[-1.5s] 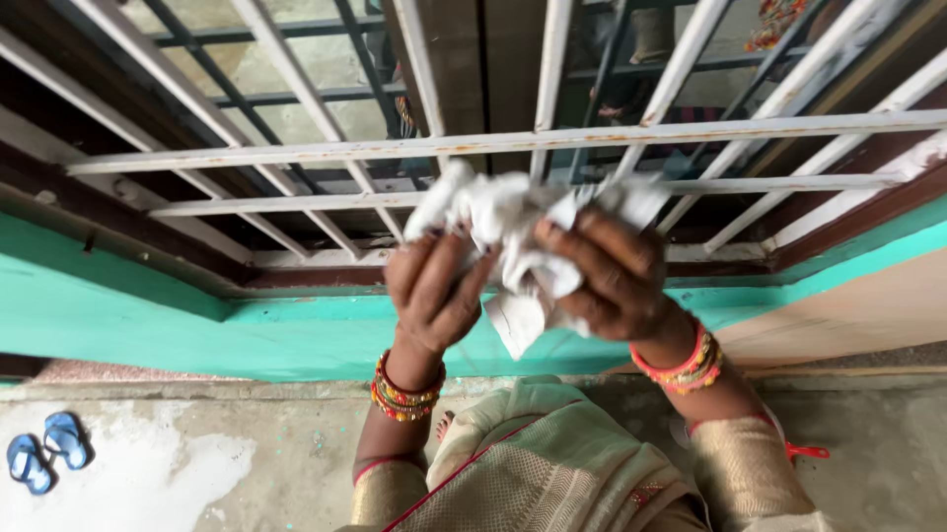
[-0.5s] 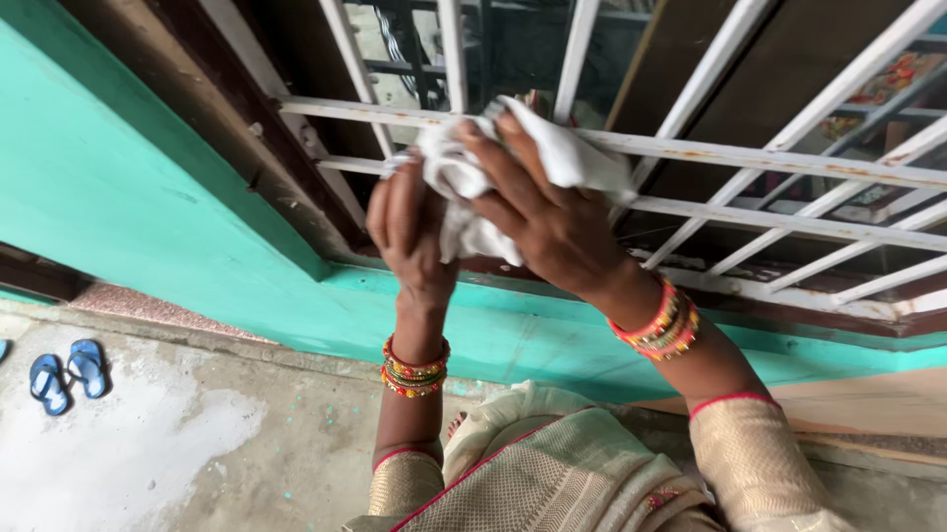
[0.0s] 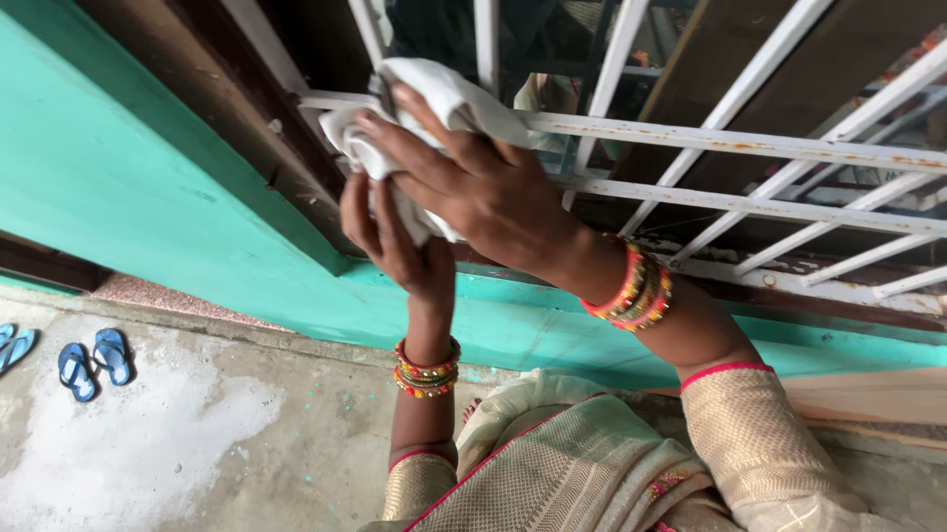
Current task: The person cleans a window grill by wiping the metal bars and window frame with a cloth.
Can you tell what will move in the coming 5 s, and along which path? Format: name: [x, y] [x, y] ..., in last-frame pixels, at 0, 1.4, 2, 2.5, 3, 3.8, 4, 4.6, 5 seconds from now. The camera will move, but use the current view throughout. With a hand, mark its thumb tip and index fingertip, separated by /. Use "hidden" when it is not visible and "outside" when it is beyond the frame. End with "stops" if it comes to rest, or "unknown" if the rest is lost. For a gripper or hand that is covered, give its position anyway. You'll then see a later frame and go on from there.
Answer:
white cleaning cloth: [417, 136] [513, 256] [599, 272] [700, 240] [823, 260] outside [856, 295] [945, 304] [811, 342]
left hand: [413, 208]/[377, 177] [488, 278]/[488, 255] [565, 307]/[591, 274] [656, 257]/[686, 242] [733, 285]/[779, 272] [830, 298]/[897, 284] [769, 318]/[821, 303] [876, 336]/outside [792, 386]/[849, 377]
right hand: [408, 182]/[385, 150] [515, 290]/[508, 271] [612, 307]/[607, 282] [697, 260]/[712, 258] [810, 293]/[826, 292] [914, 288]/[934, 288] [836, 313]/[849, 300] [924, 333]/outside [791, 386]/[829, 370]

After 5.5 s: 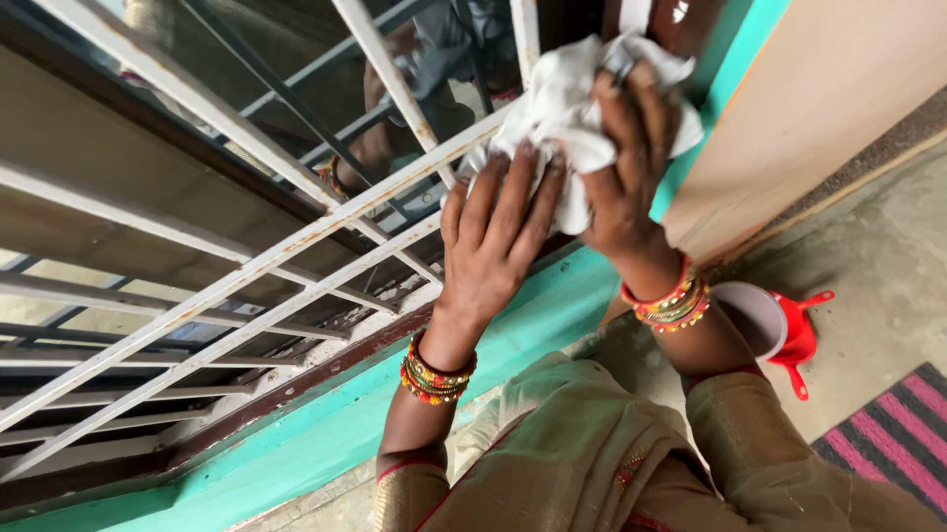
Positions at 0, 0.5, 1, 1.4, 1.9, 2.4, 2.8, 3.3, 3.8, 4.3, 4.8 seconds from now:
white cleaning cloth: [571, 118] [468, 162] [360, 289] [311, 282] [233, 283] [82, 387] outside [124, 370] [455, 177] [541, 113] [194, 297]
left hand: [533, 207]/[550, 165] [456, 245]/[468, 224] [383, 335]/[358, 351] [332, 329]/[289, 324] [265, 340]/[222, 330] [148, 426]/[78, 455] [80, 474]/outside [259, 355]/[172, 389] [455, 258]/[449, 215] [552, 212]/[557, 173] [275, 308]/[225, 365]
right hand: [563, 156]/[565, 117] [472, 206]/[481, 154] [379, 328]/[371, 323] [345, 328]/[322, 312] [272, 315]/[231, 302] [102, 433]/[54, 435] outside [145, 419]/[105, 406] [466, 199]/[459, 187] [550, 149]/[551, 101] [232, 345]/[177, 349]

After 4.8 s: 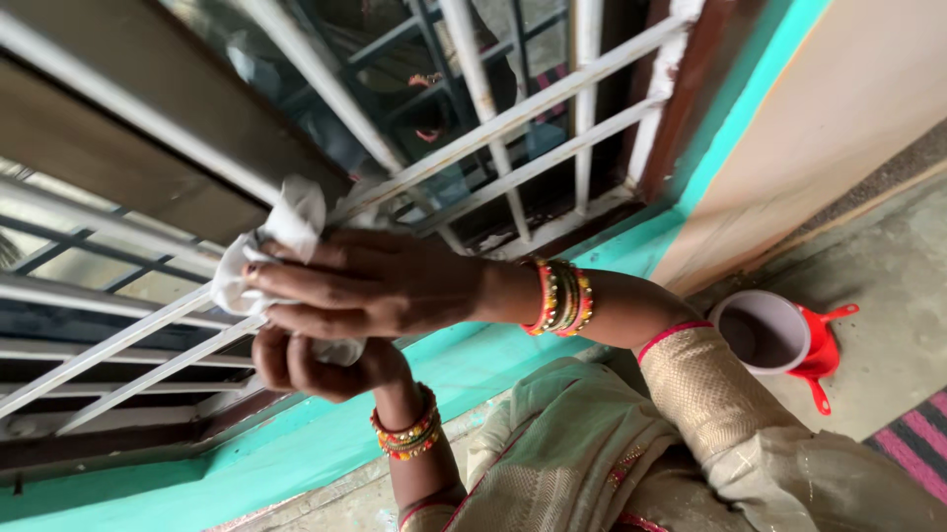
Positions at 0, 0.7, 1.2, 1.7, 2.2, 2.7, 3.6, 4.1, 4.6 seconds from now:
white cleaning cloth: [284, 260] [29, 399] [169, 318] [421, 211] [658, 85] [623, 212] [398, 337] [523, 273] [537, 204]
left hand: [348, 278]/[306, 328] [134, 443]/[65, 456] [255, 337]/[177, 381] [469, 257]/[444, 235] [618, 125]/[650, 74] [616, 251]/[630, 223] [399, 355]/[381, 351] [509, 343]/[517, 295] [522, 268]/[540, 232]
right hand: [315, 308]/[277, 305] [73, 464]/outside [205, 366]/[171, 349] [457, 220]/[431, 203] [712, 103]/[705, 56] [642, 269]/[660, 219] [443, 348]/[410, 341] [541, 297]/[536, 288] [571, 208]/[560, 199]

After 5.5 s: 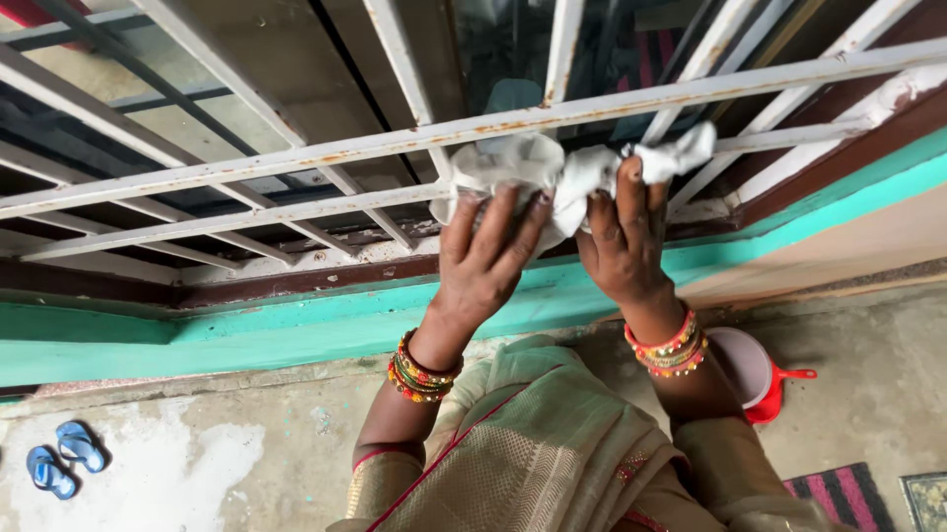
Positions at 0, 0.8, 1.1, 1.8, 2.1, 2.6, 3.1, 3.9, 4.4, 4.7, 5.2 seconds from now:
white cleaning cloth: [565, 177] [470, 188] [471, 230] [439, 207] [426, 228] [372, 216] [270, 181] [230, 189] [304, 278] [325, 285] [508, 290]
left hand: [510, 224]/[535, 205] [447, 228]/[439, 201] [449, 276]/[456, 233] [422, 250]/[424, 214] [413, 275]/[416, 239] [371, 254]/[359, 223] [306, 227]/[259, 203] [257, 234]/[211, 207] [330, 312]/[301, 293] [337, 322]/[319, 298] [505, 348]/[494, 316]
right hand: [586, 209]/[595, 186] [499, 222]/[488, 217] [501, 260]/[485, 249] [473, 234]/[457, 227] [465, 257]/[445, 249] [402, 245]/[385, 236] [320, 214]/[295, 209] [269, 229]/[238, 223] [341, 311]/[315, 301] [359, 329]/[333, 310] [534, 337]/[523, 318]

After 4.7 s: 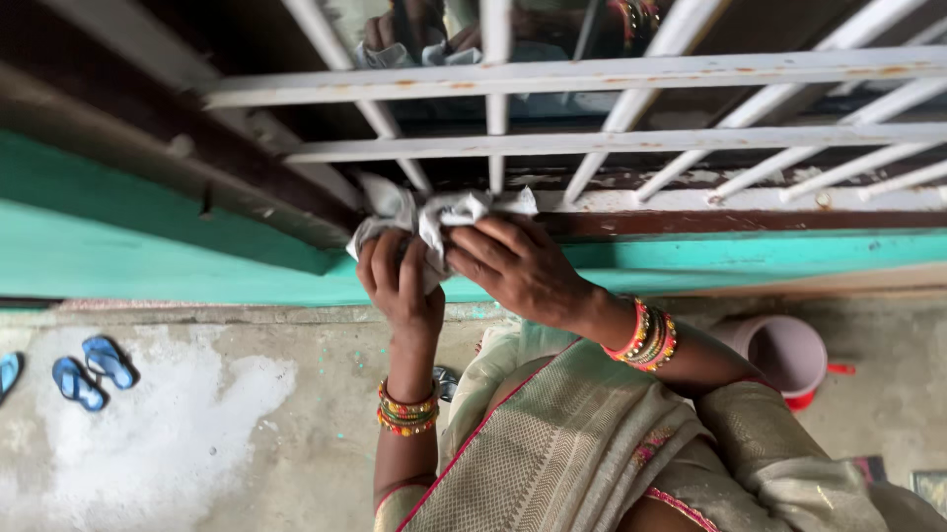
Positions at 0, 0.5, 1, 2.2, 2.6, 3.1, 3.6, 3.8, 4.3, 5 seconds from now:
white cleaning cloth: [432, 222] [613, 251] [804, 270] [695, 281] [529, 266] [384, 259] [428, 196] [432, 128] [578, 138] [857, 174]
left hand: [429, 263]/[420, 235] [593, 310]/[596, 276] [764, 328]/[798, 292] [652, 330]/[676, 317] [518, 313]/[519, 297] [391, 292]/[372, 275] [404, 240]/[400, 235] [419, 181]/[408, 157] [538, 185]/[539, 161] [768, 217]/[803, 204]
right hand: [466, 271]/[446, 247] [636, 301]/[631, 280] [799, 311]/[807, 309] [719, 313]/[707, 316] [573, 310]/[552, 307] [439, 305]/[406, 296] [462, 256]/[449, 249] [474, 200]/[462, 185] [615, 192]/[619, 188] [923, 222]/[932, 213]

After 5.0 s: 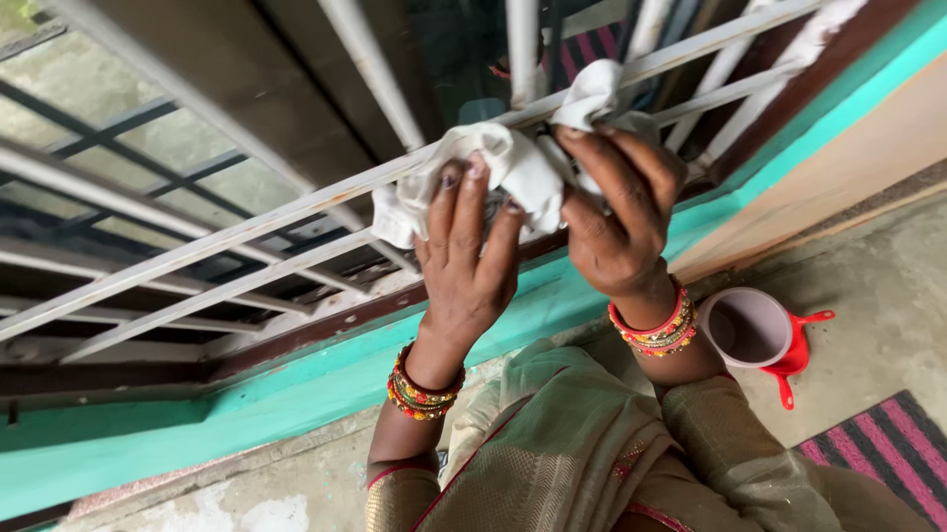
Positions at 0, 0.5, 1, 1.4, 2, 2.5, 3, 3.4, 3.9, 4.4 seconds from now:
white cleaning cloth: [518, 168] [766, 99] [784, 165] [733, 216] [573, 273] [433, 304] [284, 344] [217, 372] [286, 303] [405, 266]
left hand: [503, 216]/[503, 202] [715, 175]/[780, 128] [755, 212]/[826, 186] [707, 267]/[764, 232] [560, 325]/[592, 298] [433, 350]/[440, 324] [307, 377]/[300, 360] [255, 392]/[229, 381] [306, 323]/[276, 316] [415, 292]/[413, 283]
right hand: [561, 191]/[561, 183] [828, 131]/[817, 117] [805, 211]/[830, 181] [745, 264]/[757, 239] [600, 300]/[592, 295] [482, 326]/[462, 330] [356, 371]/[326, 372] [275, 397]/[243, 396] [335, 330]/[309, 325] [434, 279]/[427, 274]

